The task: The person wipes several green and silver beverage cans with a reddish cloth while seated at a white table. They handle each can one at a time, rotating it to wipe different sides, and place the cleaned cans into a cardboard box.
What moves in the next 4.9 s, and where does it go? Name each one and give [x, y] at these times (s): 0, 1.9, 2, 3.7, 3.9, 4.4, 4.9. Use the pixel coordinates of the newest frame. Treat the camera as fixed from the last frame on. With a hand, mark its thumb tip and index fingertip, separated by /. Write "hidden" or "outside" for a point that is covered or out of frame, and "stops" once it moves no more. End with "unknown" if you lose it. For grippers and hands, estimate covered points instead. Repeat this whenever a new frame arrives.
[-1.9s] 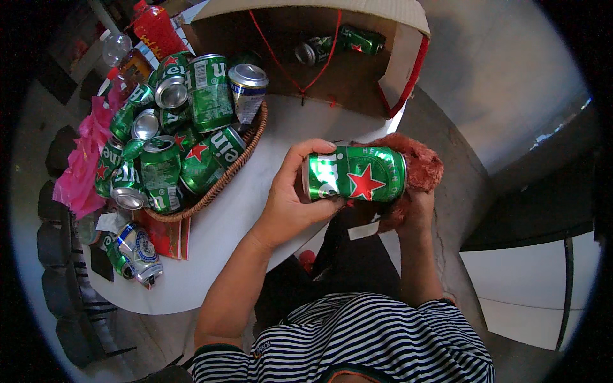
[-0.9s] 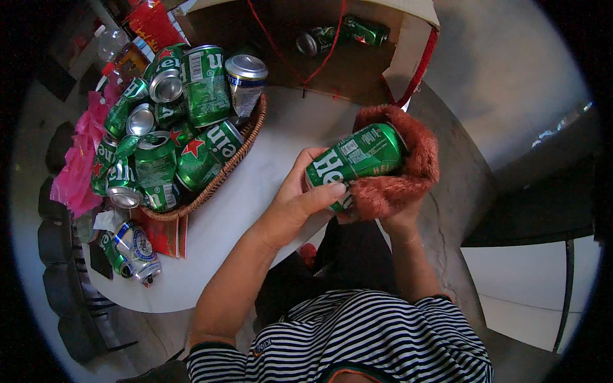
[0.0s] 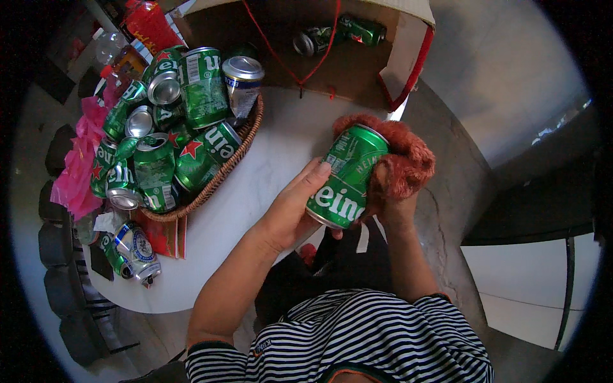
green Heineken can: [348, 176] [333, 174] [333, 176] [336, 178] [335, 179] [334, 175] [332, 175]
reddish fluffy cloth: [400, 161] [383, 164] [383, 167] [383, 166] [383, 166] [380, 165] [377, 163]
left hand: [325, 167]/[345, 169] [340, 179]/[315, 141] [339, 180]/[315, 143] [341, 175]/[319, 143] [340, 174]/[320, 143] [340, 176]/[314, 138] [328, 162]/[323, 135]
right hand: [373, 171]/[385, 139] [360, 169]/[361, 144] [360, 172]/[360, 146] [370, 163]/[362, 140] [369, 161]/[360, 136] [357, 170]/[358, 132] [339, 172]/[357, 130]

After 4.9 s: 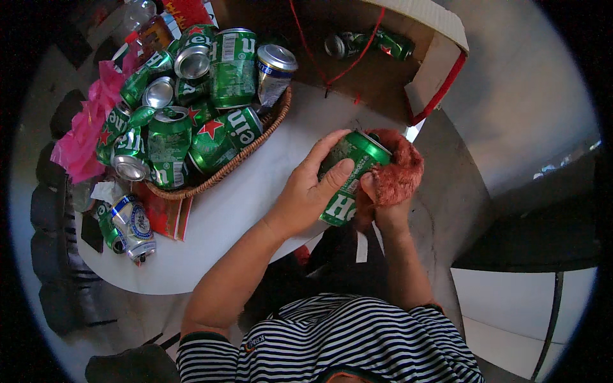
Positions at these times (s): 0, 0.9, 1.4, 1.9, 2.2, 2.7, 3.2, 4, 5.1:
green Heineken can: [351, 177] [349, 175] [351, 176] [336, 159] [341, 158] [340, 153] [341, 158] [332, 159] [321, 154]
reddish fluffy cloth: [397, 172] [388, 179] [397, 173] [413, 158] [377, 176] [378, 155] [370, 159] [353, 165] [353, 165]
left hand: [352, 163]/[348, 137] [354, 162]/[348, 138] [359, 169]/[347, 145] [350, 154]/[319, 123] [345, 154]/[325, 120] [336, 152]/[319, 119] [323, 146]/[319, 120] [302, 136]/[309, 126] [316, 135]/[308, 120]
right hand: [360, 176]/[381, 138] [355, 181]/[371, 132] [372, 169]/[378, 133] [457, 165]/[431, 136] [338, 189]/[371, 129] [348, 152]/[359, 109] [329, 166]/[361, 111] [321, 173]/[341, 113] [315, 194]/[334, 119]

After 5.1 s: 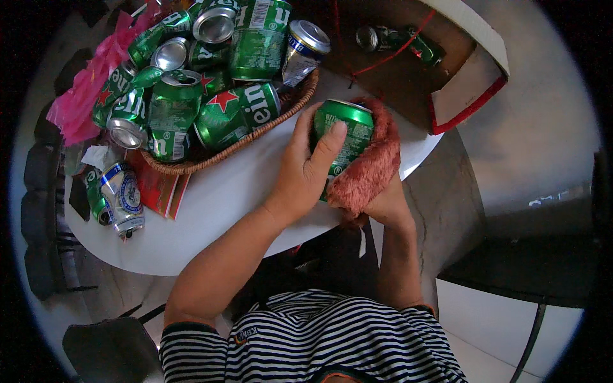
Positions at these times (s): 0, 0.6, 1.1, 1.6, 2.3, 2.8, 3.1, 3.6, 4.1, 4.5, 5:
green Heineken can: [341, 147] [347, 150] [344, 154] [347, 149] [356, 152] [353, 154] [355, 151] [358, 155] [350, 158] [359, 159] [361, 150]
reddish fluffy cloth: [373, 165] [375, 165] [382, 162] [386, 161] [382, 170] [388, 167] [379, 174] [390, 174] [394, 170] [403, 169] [391, 182]
left hand: [342, 126]/[330, 108] [346, 131]/[336, 112] [348, 129]/[339, 118] [354, 135]/[334, 105] [338, 131]/[340, 108] [331, 130]/[340, 115] [332, 126]/[341, 109] [357, 138]/[353, 109] [352, 131]/[347, 122] [365, 144]/[356, 123] [365, 154]/[353, 108]
right hand: [328, 190]/[359, 112] [329, 183]/[375, 112] [352, 160]/[367, 119] [359, 180]/[367, 117] [338, 179]/[377, 107] [343, 177]/[378, 109] [341, 183]/[375, 113] [363, 176]/[385, 123] [358, 174]/[383, 113] [384, 154]/[389, 115] [363, 164]/[389, 115]

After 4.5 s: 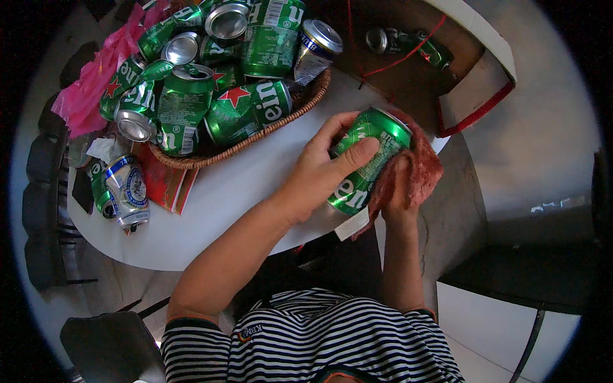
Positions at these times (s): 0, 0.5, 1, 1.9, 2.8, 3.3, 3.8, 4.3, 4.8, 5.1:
green Heineken can: [369, 159] [372, 150] [370, 148] [359, 160] [359, 182] [373, 180] [381, 139] [385, 146] [386, 168] [418, 209]
reddish fluffy cloth: [412, 170] [400, 182] [392, 178] [411, 166] [409, 176] [406, 150] [398, 173] [414, 169] [411, 211] [442, 243]
left hand: [377, 144]/[366, 123] [376, 154]/[365, 108] [353, 135]/[354, 107] [382, 157]/[358, 121] [377, 156]/[378, 151] [392, 170]/[372, 135] [385, 152]/[368, 102] [392, 166]/[379, 107] [369, 191]/[374, 117] [394, 244]/[403, 163]
right hand: [394, 155]/[399, 117] [373, 163]/[399, 117] [358, 162]/[392, 117] [387, 157]/[396, 130] [389, 180]/[401, 133] [428, 157]/[408, 126] [368, 153]/[415, 102] [385, 160]/[410, 111] [378, 200]/[420, 127] [397, 257]/[427, 170]

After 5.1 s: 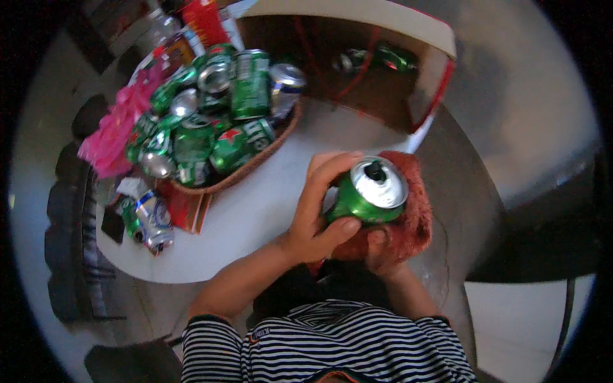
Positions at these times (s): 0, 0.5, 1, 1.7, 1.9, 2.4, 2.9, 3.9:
green Heineken can: [369, 193] [361, 275] [366, 253] [365, 254] [380, 248] [354, 250] [348, 249] [336, 254]
reddish fluffy cloth: [399, 218] [382, 263] [389, 251] [389, 252] [404, 248] [402, 236] [386, 241] [373, 239]
left hand: [355, 226]/[348, 160] [310, 332]/[276, 282] outside/[278, 354] [294, 382]/[285, 357] [304, 366]/[291, 336] [359, 287]/[340, 235] [344, 263]/[331, 223] [314, 259]/[310, 219]
right hand: [354, 233]/[376, 161] [362, 318]/[370, 232] [362, 271]/[373, 205] [367, 273]/[376, 206] [389, 267]/[395, 202] [400, 282]/[408, 224] [353, 273]/[366, 212] [369, 276]/[363, 233]

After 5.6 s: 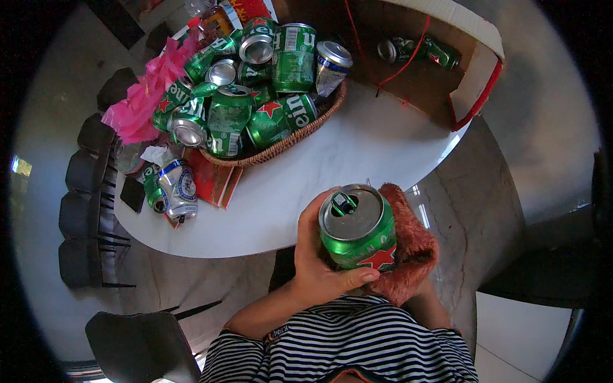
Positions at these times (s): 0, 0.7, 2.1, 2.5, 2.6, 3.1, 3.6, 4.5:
green Heineken can: [357, 233] [362, 232] [427, 67] stops
reddish fluffy cloth: [407, 244] [409, 245] [389, 178] [377, 177] [376, 181] [394, 173] [348, 182] [348, 182]
left hand: [379, 276]/[329, 192] [360, 266]/[331, 182] [125, 210]/[127, 162] [313, 315]/[334, 275] [318, 321]/[339, 287] [337, 326]/[354, 303] [341, 320]/[359, 293] [325, 324]/[338, 302]
right hand: [369, 283]/[384, 204] [374, 288]/[390, 202] [375, 186]/[384, 162] [365, 174]/[373, 151] [365, 172]/[373, 149] [392, 173]/[407, 135] [379, 226]/[365, 201] [360, 267]/[341, 246]

